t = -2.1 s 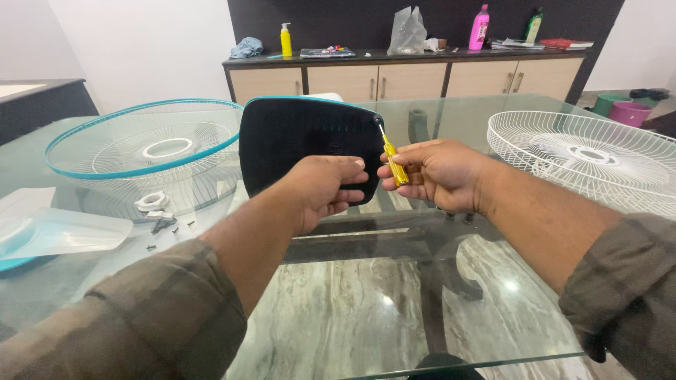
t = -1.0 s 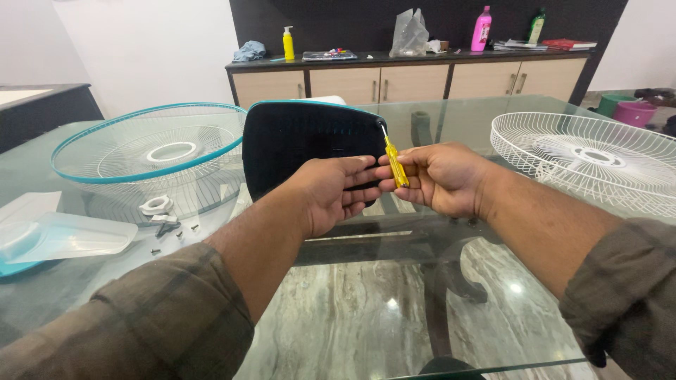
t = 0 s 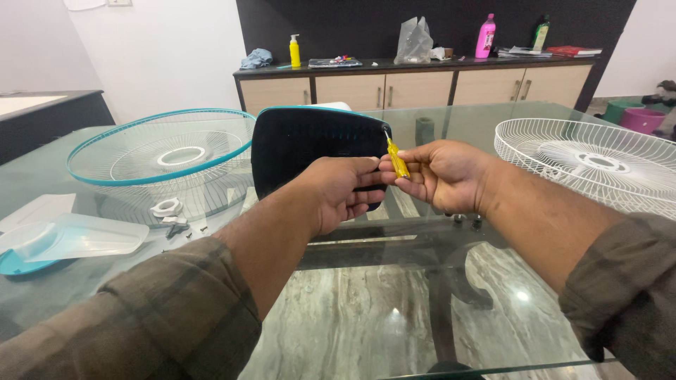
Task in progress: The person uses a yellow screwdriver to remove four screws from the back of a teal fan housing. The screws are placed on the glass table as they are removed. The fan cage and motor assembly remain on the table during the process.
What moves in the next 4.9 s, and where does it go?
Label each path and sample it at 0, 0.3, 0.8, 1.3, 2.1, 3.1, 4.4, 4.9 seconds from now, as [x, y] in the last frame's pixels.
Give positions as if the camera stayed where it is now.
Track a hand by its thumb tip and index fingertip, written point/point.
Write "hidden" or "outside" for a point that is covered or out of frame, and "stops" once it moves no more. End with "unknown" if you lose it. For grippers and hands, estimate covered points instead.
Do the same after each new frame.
yellow screwdriver: [396, 157] [396, 157] [394, 148] [397, 154] [397, 148] [400, 150] [403, 156] [409, 153]
left hand: [374, 158]/[389, 166] [378, 155]/[382, 169] [398, 147]/[402, 173] [412, 146]/[409, 177] [395, 144]/[416, 165] [407, 153]/[415, 173] [303, 173]/[284, 101] [303, 173]/[284, 106]
right hand: [402, 149]/[385, 161] [401, 145]/[384, 157] [391, 140]/[392, 159] [387, 142]/[401, 155] [398, 137]/[391, 153] [401, 137]/[386, 155] [404, 142]/[382, 155] [412, 141]/[389, 149]

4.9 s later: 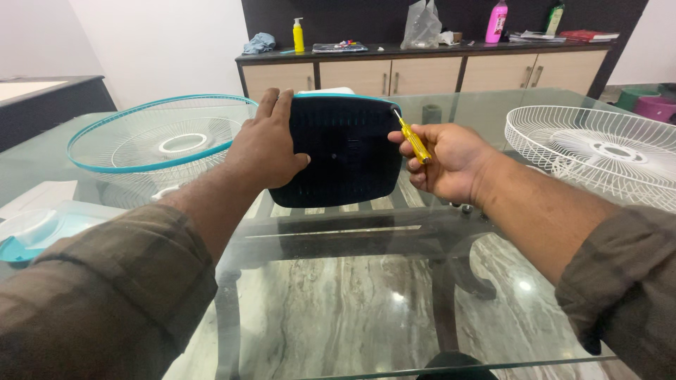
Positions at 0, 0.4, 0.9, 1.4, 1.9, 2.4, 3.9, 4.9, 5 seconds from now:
yellow screwdriver: [413, 140] [415, 142] [413, 144] [414, 140] [411, 145] [412, 142] [419, 131] [417, 125] [415, 123]
right hand: [416, 128]/[392, 137] [416, 128]/[394, 140] [416, 127]/[399, 142] [419, 127]/[402, 141] [415, 133]/[399, 145] [416, 130]/[399, 142] [424, 122]/[410, 133] [425, 118]/[414, 134] [420, 114]/[414, 129]

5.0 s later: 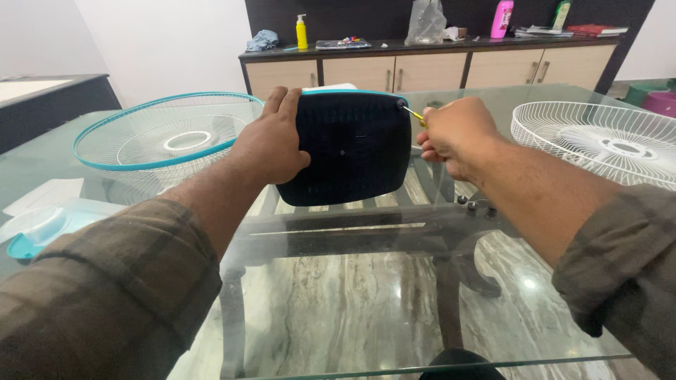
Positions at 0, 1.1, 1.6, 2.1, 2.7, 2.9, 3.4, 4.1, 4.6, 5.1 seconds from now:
yellow screwdriver: [420, 118] [423, 115] [425, 121] [422, 123] [426, 127] [427, 124] [428, 126] [423, 103] [424, 110] [421, 109]
right hand: [425, 109]/[419, 124] [424, 125]/[426, 131] [424, 112]/[418, 129] [422, 125]/[420, 133] [428, 115]/[417, 130] [428, 114]/[419, 126] [428, 113]/[418, 128] [433, 108]/[432, 103] [426, 108]/[433, 134] [426, 112]/[433, 112]

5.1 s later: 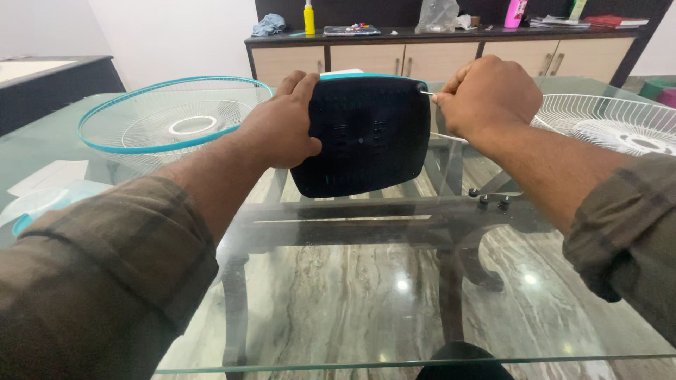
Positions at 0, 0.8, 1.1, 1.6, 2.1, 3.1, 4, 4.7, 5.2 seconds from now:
yellow screwdriver: [434, 95] [447, 124] [461, 98] [464, 138] [452, 153] [395, 152] [393, 148] [399, 140] [394, 138]
teal and black fan base: [360, 135] [363, 134] [365, 134] [368, 129] [349, 135] [329, 137] stops
left hand: [313, 149]/[308, 73] [314, 150]/[311, 73] [317, 151]/[311, 68] [319, 167]/[288, 152] [292, 174]/[283, 165] [395, 174]/[383, 171] [403, 167]/[393, 165] [401, 162]/[399, 175] [403, 159]/[387, 163]
right hand: [439, 99]/[447, 99] [443, 108]/[432, 125] [448, 94]/[443, 117] [434, 138]/[444, 137] [420, 158]/[427, 155] [389, 138]/[374, 146] [389, 127]/[371, 144] [406, 143]/[378, 156] [401, 138]/[372, 146]

